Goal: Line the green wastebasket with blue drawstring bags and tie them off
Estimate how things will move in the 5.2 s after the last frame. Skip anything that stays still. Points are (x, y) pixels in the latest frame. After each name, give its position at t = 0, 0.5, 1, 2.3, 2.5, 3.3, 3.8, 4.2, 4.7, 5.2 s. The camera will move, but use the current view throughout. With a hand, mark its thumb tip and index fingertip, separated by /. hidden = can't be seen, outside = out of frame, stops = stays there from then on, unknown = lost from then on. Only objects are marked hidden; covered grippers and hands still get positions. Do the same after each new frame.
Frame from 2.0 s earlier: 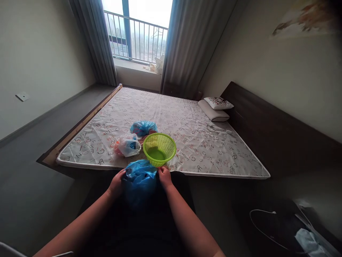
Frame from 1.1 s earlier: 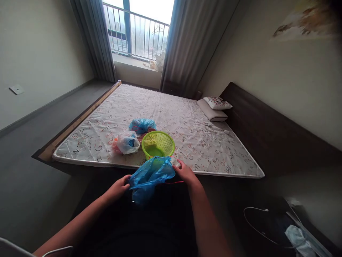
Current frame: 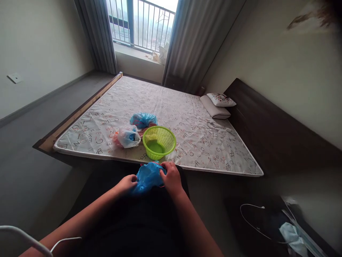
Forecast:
blue drawstring trash bag: (148, 178) (143, 181) (146, 180) (141, 187) (143, 180) (133, 179) (141, 173) (144, 173) (140, 188) (132, 182)
left hand: (139, 183)/(138, 180) (133, 174)/(133, 173) (129, 184)/(130, 185) (131, 154)/(131, 155) (116, 148)/(120, 146) (110, 164)/(120, 159) (97, 156)/(100, 144) (111, 161)/(111, 148) (141, 181)/(141, 167) (118, 168)/(117, 163)
right hand: (161, 170)/(160, 166) (152, 182)/(150, 182) (162, 176)/(164, 166) (167, 182)/(164, 184) (177, 170)/(172, 164) (141, 164)/(144, 166) (162, 162)/(165, 160) (160, 166)/(165, 166) (142, 174)/(146, 174) (155, 165)/(158, 163)

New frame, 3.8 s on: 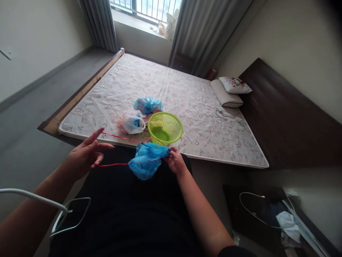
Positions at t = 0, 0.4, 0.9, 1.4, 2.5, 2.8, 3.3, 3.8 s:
blue drawstring trash bag: (147, 160) (150, 160) (146, 175) (138, 168) (136, 161) stops
left hand: (101, 142)/(103, 128) (115, 147)/(115, 133) (147, 169)/(147, 155) (123, 155)/(122, 149) (103, 145)/(104, 145) (97, 145)/(99, 143) (92, 139)/(107, 141) (101, 141)/(112, 133)
right hand: (168, 150)/(171, 149) (167, 154)/(171, 154) (149, 162)/(152, 162) (162, 153)/(164, 151) (165, 152)/(164, 156) (169, 152)/(167, 155) (170, 152)/(169, 155) (160, 157)/(158, 158)

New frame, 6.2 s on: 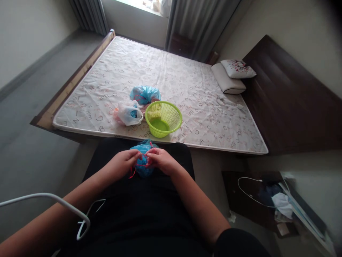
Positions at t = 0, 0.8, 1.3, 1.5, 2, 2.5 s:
blue drawstring trash bag: (143, 158) (135, 146) (129, 157) (132, 155) (138, 151) (137, 145)
left hand: (144, 154)/(140, 163) (100, 130)/(103, 134) (107, 136)/(114, 133) (105, 141)/(102, 134) (113, 135)/(117, 129) (106, 136)/(110, 134)
right hand: (144, 154)/(147, 155) (156, 150)/(158, 152) (138, 149)/(137, 143) (147, 144)/(144, 141) (157, 144)/(151, 140) (168, 141)/(174, 145)

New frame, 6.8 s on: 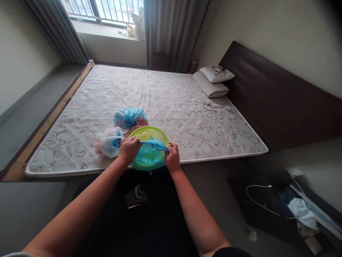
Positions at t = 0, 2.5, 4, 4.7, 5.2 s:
blue drawstring trash bag: (149, 153) (134, 168) (139, 159) stops
green plastic wastebasket: (149, 146) (134, 166) (139, 156) stops
left hand: (141, 144)/(141, 145) (146, 172)/(145, 171) (123, 148)/(124, 139) (126, 149)/(124, 141) (126, 148)/(124, 141)
right hand: (166, 149)/(163, 148) (158, 161)/(155, 157) (156, 148)/(155, 137) stops

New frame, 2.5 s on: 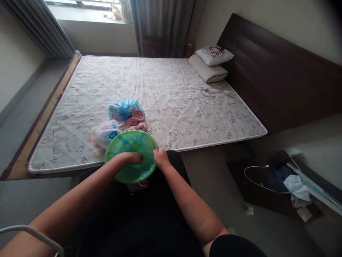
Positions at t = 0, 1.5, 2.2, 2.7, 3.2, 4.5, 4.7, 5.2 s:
blue drawstring trash bag: (132, 158) (136, 150) stops
green plastic wastebasket: (131, 156) (136, 147) stops
left hand: (144, 161)/(143, 161) (120, 141)/(119, 131) (123, 141)/(120, 134) (123, 140)/(120, 134) unknown
right hand: (154, 150)/(151, 146) (152, 138)/(150, 127) (153, 141)/(150, 128) (153, 140)/(150, 128) (152, 138)/(150, 127) stops

